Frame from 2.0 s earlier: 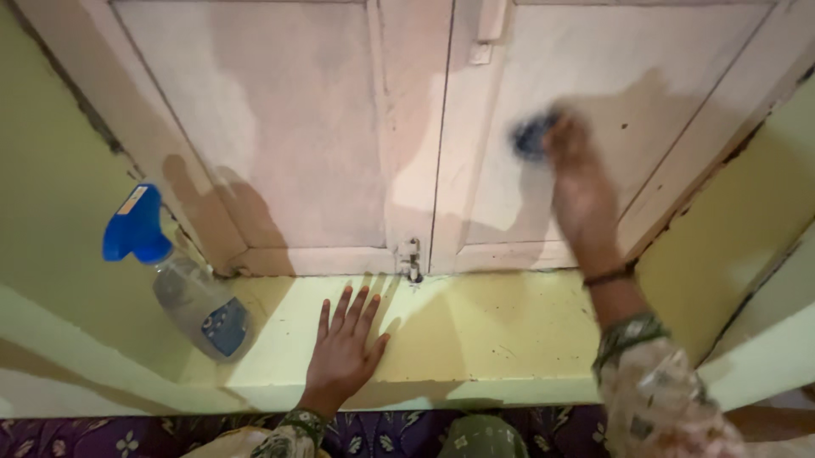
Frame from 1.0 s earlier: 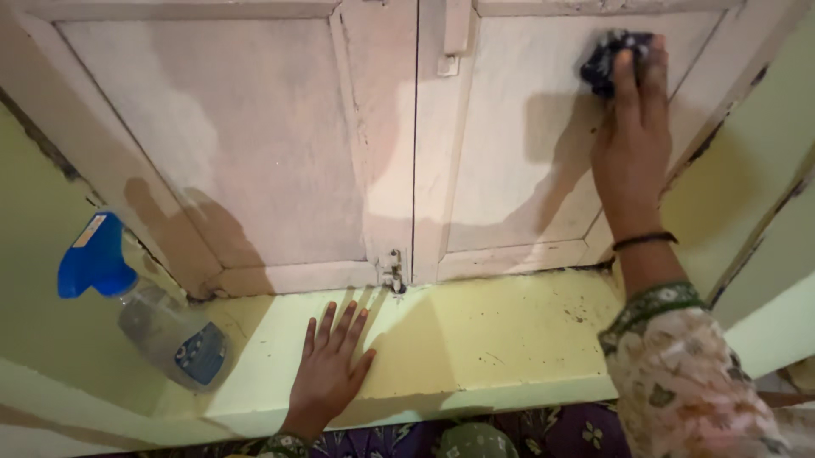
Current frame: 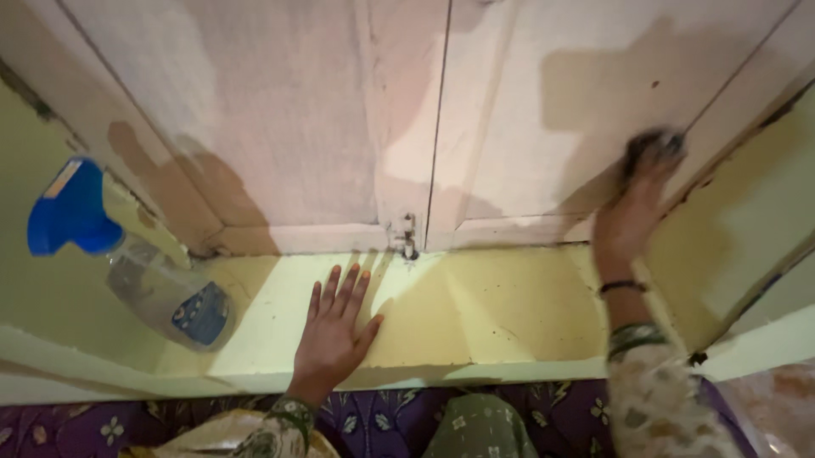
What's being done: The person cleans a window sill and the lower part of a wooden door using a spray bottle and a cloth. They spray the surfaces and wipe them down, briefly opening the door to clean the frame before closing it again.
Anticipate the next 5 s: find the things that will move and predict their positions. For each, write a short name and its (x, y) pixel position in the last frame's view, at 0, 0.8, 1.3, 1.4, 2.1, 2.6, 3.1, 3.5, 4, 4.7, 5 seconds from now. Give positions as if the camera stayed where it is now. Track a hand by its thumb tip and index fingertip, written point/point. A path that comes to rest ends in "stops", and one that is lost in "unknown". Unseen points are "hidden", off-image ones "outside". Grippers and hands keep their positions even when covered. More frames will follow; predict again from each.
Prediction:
dark blue patterned cloth: (651, 151) (429, 265) (402, 237) (400, 245) (354, 265) (272, 233) (345, 229) (269, 242) (304, 128) (316, 223) outside
left hand: (379, 317)/(364, 271) (357, 316)/(345, 280) (306, 317)/(293, 292) (309, 317)/(294, 292) (319, 323)/(308, 287) (318, 317)/(292, 291) (314, 319)/(288, 284) (303, 323)/(289, 287) (310, 322)/(290, 285) (318, 320)/(290, 281) (321, 319)/(292, 281)
right hand: (626, 191)/(655, 143) (431, 282)/(432, 251) (413, 257)/(405, 233) (408, 263)/(401, 243) (370, 277)/(352, 263) (293, 253)/(273, 241) (352, 258)/(334, 243) (297, 257)/(270, 244) (339, 152)/(300, 138) (333, 239)/(310, 219) (364, 68)/(350, 48)

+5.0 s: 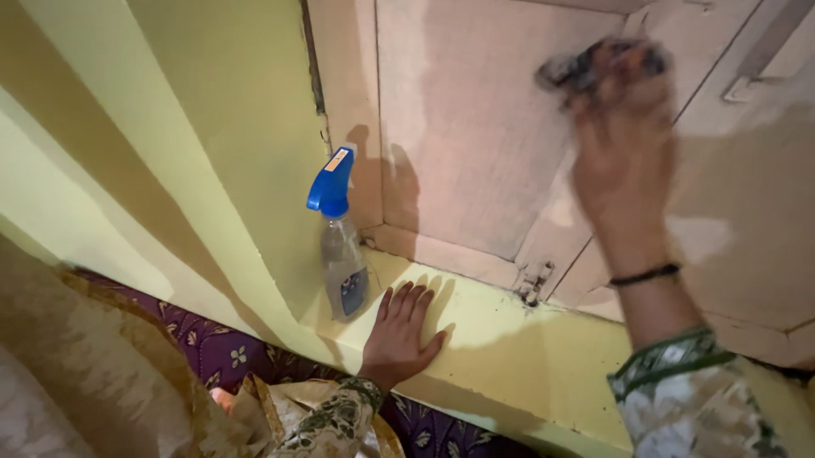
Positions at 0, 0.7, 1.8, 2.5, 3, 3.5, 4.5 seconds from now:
dark blue patterned cloth: (596, 69) (518, 231) (452, 264) (521, 285) (478, 288) (377, 232) (401, 258)
left hand: (441, 334)/(426, 291) (443, 330)/(427, 291) (443, 334)/(425, 303) (427, 335)/(421, 305) (432, 334)/(424, 310) (425, 337)/(418, 311) (421, 334)/(420, 306)
right hand: (579, 125)/(572, 107) (548, 259)/(534, 233) (460, 290)/(455, 269) (524, 309)/(515, 290) (485, 316)/(475, 298) (399, 257)/(380, 239) (425, 274)/(411, 255)

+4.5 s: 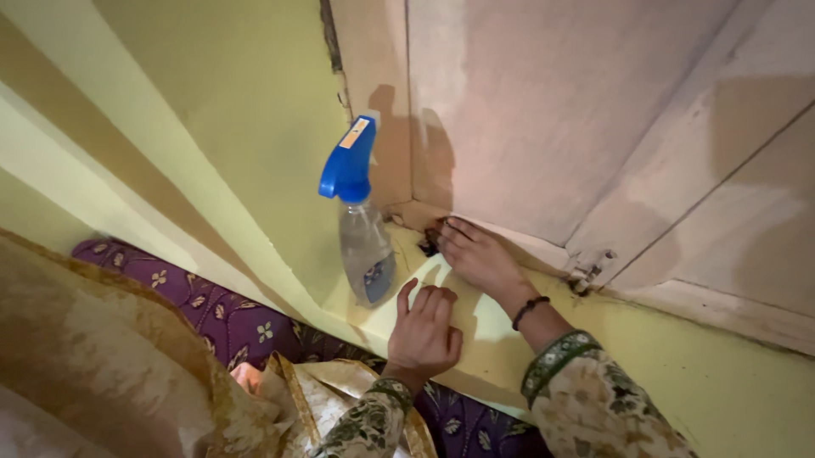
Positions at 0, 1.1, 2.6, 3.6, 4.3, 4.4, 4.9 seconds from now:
dark blue patterned cloth: (433, 239) (528, 246) outside hidden outside outside (439, 219)
left hand: (452, 328)/(452, 297) (486, 331)/(461, 275) (379, 143)/(381, 63) (381, 122)/(346, 39) (388, 132)/(362, 46) (388, 130)/(359, 46) (377, 125)/(365, 44)
right hand: (459, 259)/(444, 236) (545, 277)/(531, 250) outside (423, 194)/(407, 159) (499, 15)/outside (479, 42)/(445, 6) (461, 228)/(449, 212)

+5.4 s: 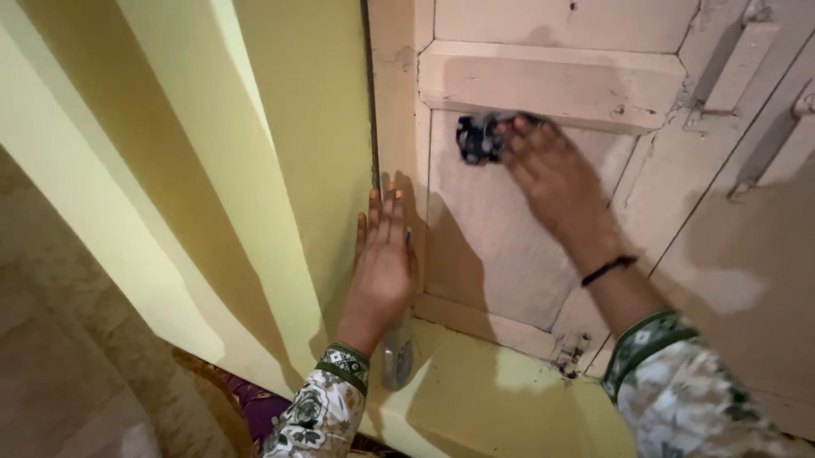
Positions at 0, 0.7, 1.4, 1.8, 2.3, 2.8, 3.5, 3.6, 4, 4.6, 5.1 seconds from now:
dark blue patterned cloth: (488, 137) (475, 297) (500, 247) (507, 300) (598, 177) (547, 291) (567, 269) (563, 277) (540, 299) (594, 175) (526, 311)
left hand: (406, 244)/(394, 194) (408, 242)/(392, 195) (410, 251)/(408, 206) (409, 251)/(416, 214) (422, 250)/(437, 229) (403, 249)/(424, 221) (403, 248)/(426, 221) (404, 248)/(426, 222) (405, 249)/(423, 222) (410, 243)/(417, 219) (411, 248)/(418, 226)
right hand: (525, 171)/(505, 152) (518, 318)/(496, 297) (522, 281)/(510, 259) (531, 317)/(525, 291) (590, 224)/(589, 192) (551, 332)/(542, 307) (572, 290)/(570, 258) (551, 300)/(564, 268) (566, 318)/(548, 292) (601, 215)/(593, 178) (537, 321)/(533, 308)

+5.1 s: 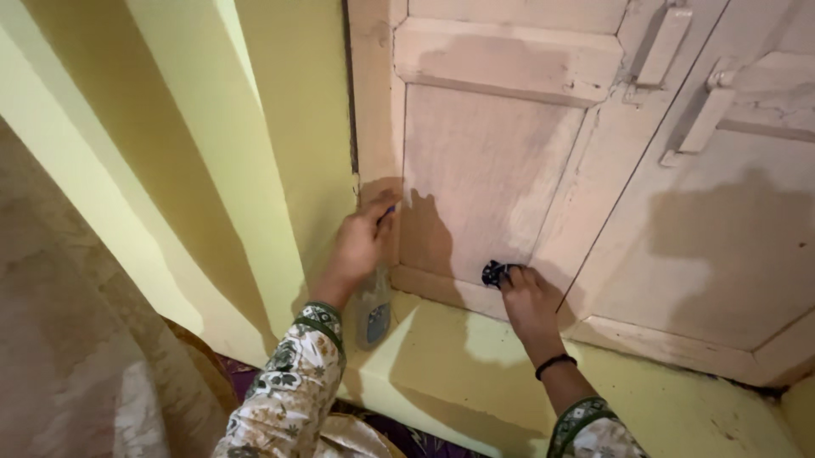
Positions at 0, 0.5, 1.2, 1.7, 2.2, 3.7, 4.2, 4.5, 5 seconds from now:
dark blue patterned cloth: (499, 274) (530, 144) (485, 205) (462, 227) (470, 249) (543, 138) (511, 309) (590, 193) (581, 214)
clear spray bottle with blue trigger head: (373, 289) (373, 289) (373, 289) (375, 274) (371, 274) (375, 272) (376, 279) (388, 273) (456, 284)
left hand: (390, 216)/(395, 194) (385, 217)/(392, 189) (392, 217)/(399, 193) (392, 221)/(399, 203) (388, 219)/(395, 199) (388, 219)/(393, 204) (389, 223)/(388, 203) (396, 215)/(388, 210) (475, 232)/(469, 221)
right hand: (509, 282)/(505, 271) (544, 186)/(529, 152) (515, 221)/(491, 201) (482, 248)/(470, 227) (495, 245)/(477, 235) (558, 160)/(548, 133) (534, 307)/(519, 292) (615, 211)/(610, 196) (602, 245)/(594, 210)

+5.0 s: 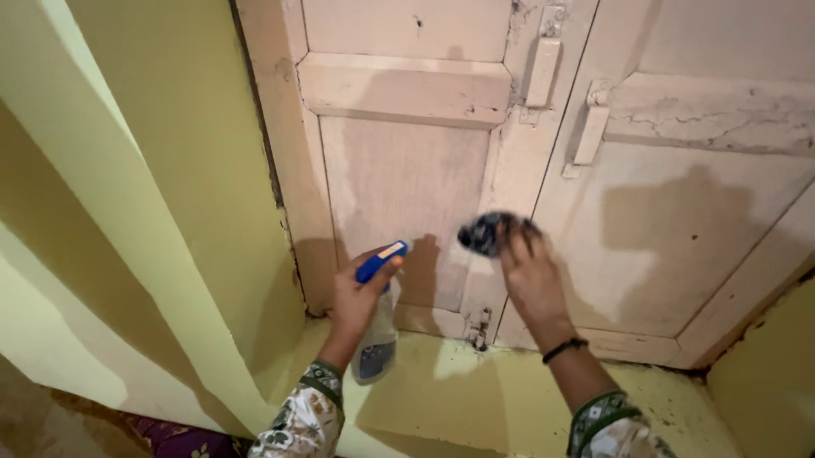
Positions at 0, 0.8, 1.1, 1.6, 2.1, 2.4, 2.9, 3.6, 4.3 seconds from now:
dark blue patterned cloth: (493, 234) (539, 238) (556, 214) (628, 138) (603, 160) (616, 142) (622, 136) (618, 160) (568, 96)
clear spray bottle with blue trigger head: (377, 316) (382, 316) (388, 319) (390, 320) (392, 324) stops
left hand: (397, 261)/(393, 252) (391, 255)/(384, 235) (396, 261)/(392, 234) (403, 245)/(389, 239) (405, 246)/(392, 248) (408, 246)/(392, 256) (408, 249)/(390, 257) (406, 253)/(391, 257) (410, 257)/(391, 259)
right hand: (515, 260)/(503, 229) (555, 252)/(555, 221) (561, 257)/(577, 202) (610, 149)/(641, 123) (595, 151)/(613, 139) (600, 137)/(622, 125) (602, 138)/(622, 123) (604, 150)/(621, 131) (558, 88)/(582, 82)

